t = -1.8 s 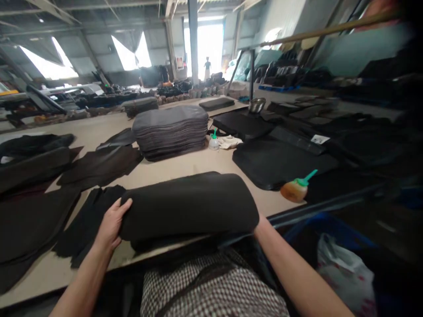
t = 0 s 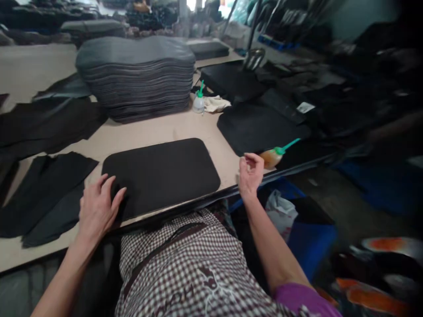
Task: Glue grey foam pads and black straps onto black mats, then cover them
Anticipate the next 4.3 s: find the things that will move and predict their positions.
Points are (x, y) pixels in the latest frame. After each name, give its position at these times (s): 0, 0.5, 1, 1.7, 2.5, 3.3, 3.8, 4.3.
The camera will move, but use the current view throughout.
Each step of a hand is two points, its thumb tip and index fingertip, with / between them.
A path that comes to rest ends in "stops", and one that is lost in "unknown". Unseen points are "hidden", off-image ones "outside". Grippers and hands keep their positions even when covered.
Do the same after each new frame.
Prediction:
amber glue bottle with green nozzle: (270, 158) (275, 156) (196, 160) (111, 195) (121, 152) (223, 141) (248, 169) (224, 191)
left hand: (125, 189)/(116, 176) (153, 186)/(150, 173) (164, 195)/(161, 177) (161, 197)/(156, 181) (160, 196)/(156, 178) (164, 194)/(161, 178) (164, 195)/(162, 177) (150, 188)/(153, 175)
right hand: (244, 159)/(249, 154) (264, 157)/(282, 152) (194, 168)/(194, 149) (110, 203)/(106, 185) (116, 157)/(117, 143) (217, 144)/(225, 132) (246, 172)/(249, 159) (223, 196)/(225, 181)

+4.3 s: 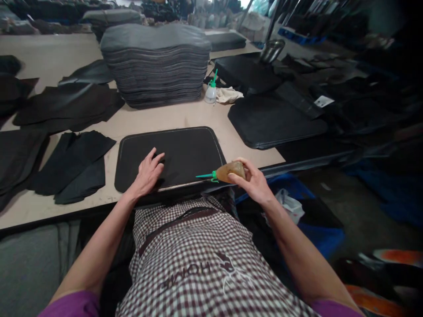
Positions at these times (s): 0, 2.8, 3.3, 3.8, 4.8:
grey foam pad: (30, 269) outside outside outside (64, 206)
left hand: (162, 165)/(164, 155) (54, 256)/(51, 258) (33, 263)/(34, 266) outside (39, 240)/(11, 245)

